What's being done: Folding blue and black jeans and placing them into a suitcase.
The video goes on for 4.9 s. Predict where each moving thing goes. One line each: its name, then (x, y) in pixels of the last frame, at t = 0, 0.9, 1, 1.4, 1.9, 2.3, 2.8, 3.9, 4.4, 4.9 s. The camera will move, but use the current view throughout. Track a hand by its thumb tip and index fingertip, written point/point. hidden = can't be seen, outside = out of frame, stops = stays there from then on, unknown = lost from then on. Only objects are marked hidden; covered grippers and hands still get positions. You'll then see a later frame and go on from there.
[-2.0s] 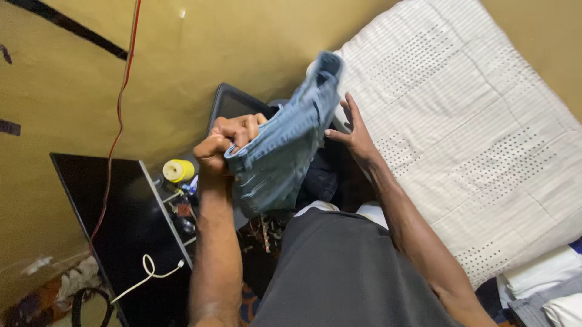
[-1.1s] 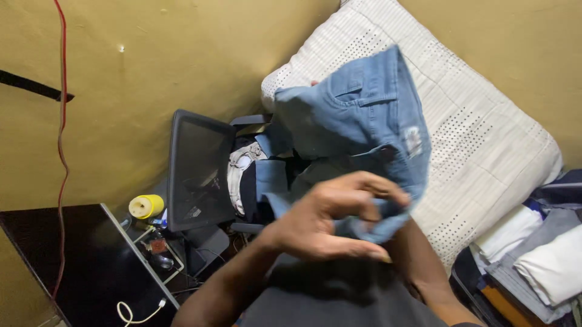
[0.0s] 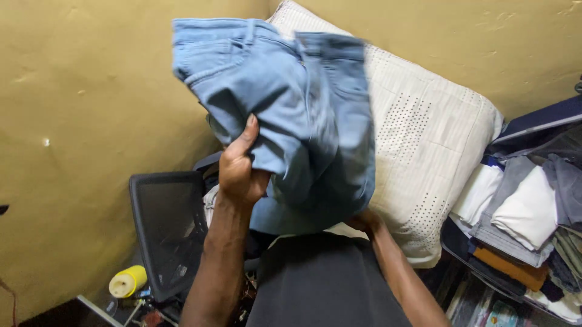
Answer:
blue jeans: (296, 136) (350, 65) (360, 60) (335, 105) (338, 103) (339, 98) (335, 105) (326, 70) (345, 86) (331, 78)
left hand: (252, 119)/(267, 108) (292, 0)/outside (280, 12)/(293, 2) (294, 113)/(295, 119) (313, 132)/(301, 139) (312, 66)/(297, 57) (311, 58)/(297, 60) (326, 115)/(333, 125) (315, 124)/(319, 125) (319, 126)/(322, 128)
right hand: (404, 187)/(389, 183) (430, 139)/(412, 146) (454, 116)/(425, 129) (410, 115)/(427, 93) (424, 111)/(430, 95) (421, 122)/(417, 120) (424, 137)/(419, 135) (437, 156)/(447, 159) (492, 110)/(505, 102) (377, 132)/(402, 116)

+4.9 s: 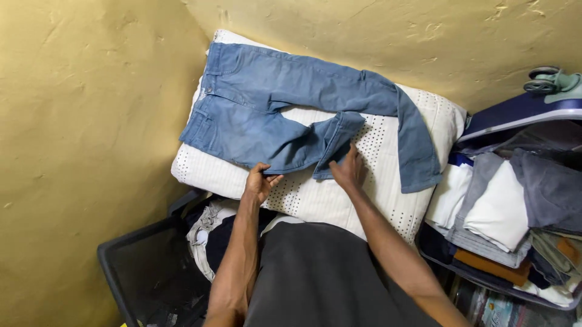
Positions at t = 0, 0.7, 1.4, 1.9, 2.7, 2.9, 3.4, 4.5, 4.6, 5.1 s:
blue jeans: (273, 114) (278, 111) (273, 111) (267, 110) (269, 114) (266, 113) (273, 117) (281, 116) (287, 118) (302, 128)
left hand: (268, 164)/(273, 165) (266, 166)/(269, 166) (261, 158)/(266, 156) (248, 168)/(253, 169) (247, 158)/(255, 155) (250, 161)/(255, 164) (243, 164)/(245, 168) (326, 187)/(310, 163) (347, 199)/(331, 170) (401, 241)/(400, 209)
right hand: (329, 163)/(354, 141) (400, 143)/(427, 132) (314, 171)/(335, 155) (454, 196)/(444, 186) (477, 229)/(494, 214) (472, 232)/(488, 222) (460, 241)/(467, 246) (454, 240)/(457, 249) (458, 244)/(458, 248) (470, 255)/(466, 249)

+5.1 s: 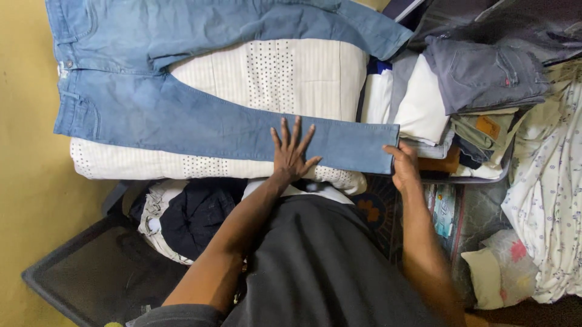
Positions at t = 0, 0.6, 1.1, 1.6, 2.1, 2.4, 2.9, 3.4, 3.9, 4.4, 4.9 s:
blue jeans: (166, 73) (149, 67) (132, 76) (133, 80) (125, 82) (140, 76) (138, 71) (149, 62) (149, 63) (151, 62) (140, 63)
left hand: (320, 157)/(311, 125) (228, 122)/(250, 123) (250, 140)/(243, 128) (286, 161)/(276, 117) (220, 145)/(219, 134) (187, 142)/(191, 144) (195, 141)/(188, 145) (254, 152)/(244, 140) (247, 138)/(247, 148) (247, 142)/(246, 152) (235, 143)/(213, 106)
right hand: (386, 146)/(383, 141) (301, 154)/(299, 138) (303, 139)/(303, 127) (294, 118)/(292, 108) (236, 126)/(230, 105) (246, 141)/(237, 119) (238, 143)/(225, 118) (254, 93)/(251, 87) (248, 103)/(250, 94) (250, 94)/(253, 92) (225, 91)/(227, 86)

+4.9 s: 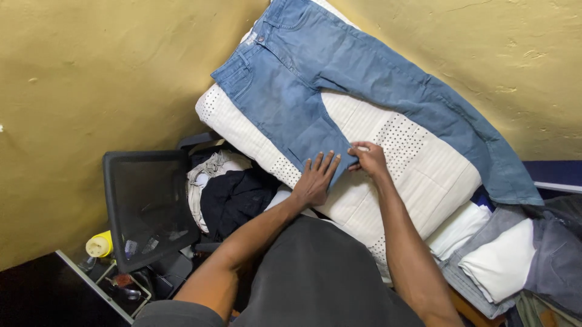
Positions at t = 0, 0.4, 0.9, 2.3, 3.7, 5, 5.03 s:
blue jeans: (315, 89) (310, 74) (302, 49) (301, 48) (316, 68) (291, 74) (291, 75)
left hand: (323, 189)/(337, 154) (296, 154)/(306, 131) (249, 65)/(251, 64) (267, 111)/(265, 118) (261, 105)/(223, 91) (216, 107)/(212, 102) (213, 107)/(209, 102)
right hand: (350, 150)/(351, 146) (337, 106)/(326, 104) (302, 87)/(302, 73) (302, 64)/(308, 66) (310, 115)/(316, 96) (508, 187)/(509, 193) (513, 189)/(514, 192)

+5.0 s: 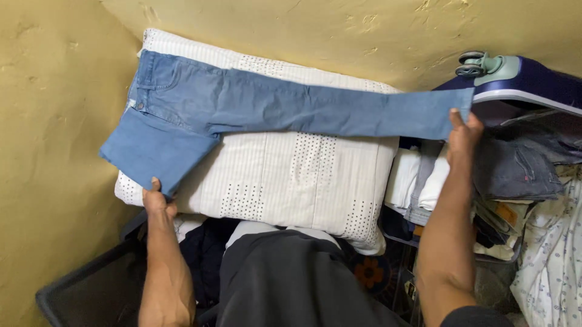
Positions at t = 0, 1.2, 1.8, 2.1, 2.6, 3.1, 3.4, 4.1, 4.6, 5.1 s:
blue jeans: (211, 114) (237, 113) (242, 119) (233, 119) (224, 115) (217, 117) (215, 118) (193, 112) (190, 108) (198, 108)
left hand: (157, 179)/(150, 174) (352, 148)/(337, 119) (387, 185)/(397, 153) (371, 162)/(368, 155) (334, 147)/(334, 152) (329, 160)/(335, 130) (344, 160)/(343, 129) (272, 114)/(268, 106) (265, 124)/(266, 97) (298, 143)/(300, 113)
right hand: (449, 110)/(452, 111) (447, 171)/(445, 170) (430, 154)/(428, 151) (375, 148)/(381, 135) (364, 177)/(365, 155) (366, 152)/(381, 145) (366, 146)/(366, 142) (293, 139)/(302, 118) (298, 128)/(311, 118) (307, 131)/(307, 136)

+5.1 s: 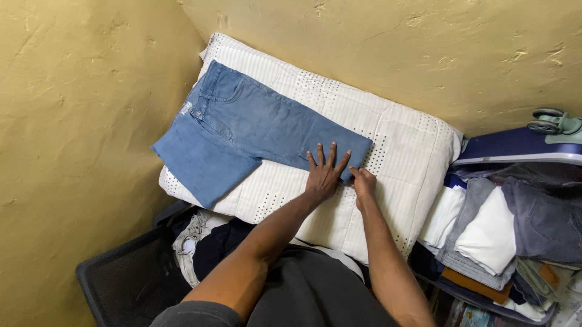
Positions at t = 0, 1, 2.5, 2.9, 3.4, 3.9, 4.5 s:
blue jeans: (250, 134) (235, 121) (226, 110) (223, 118) (224, 126) (229, 130) (231, 130)
left hand: (341, 179)/(349, 151) (290, 126)/(290, 106) (222, 98)/(224, 92) (199, 94)/(201, 90) (259, 145)/(242, 144) (268, 152)/(273, 165) (274, 159)/(278, 161)
right hand: (350, 167)/(350, 172) (292, 149)/(293, 138) (247, 165)/(247, 142) (245, 161)/(241, 153) (286, 103)/(290, 90) (293, 96)/(296, 93) (301, 91)/(303, 91)

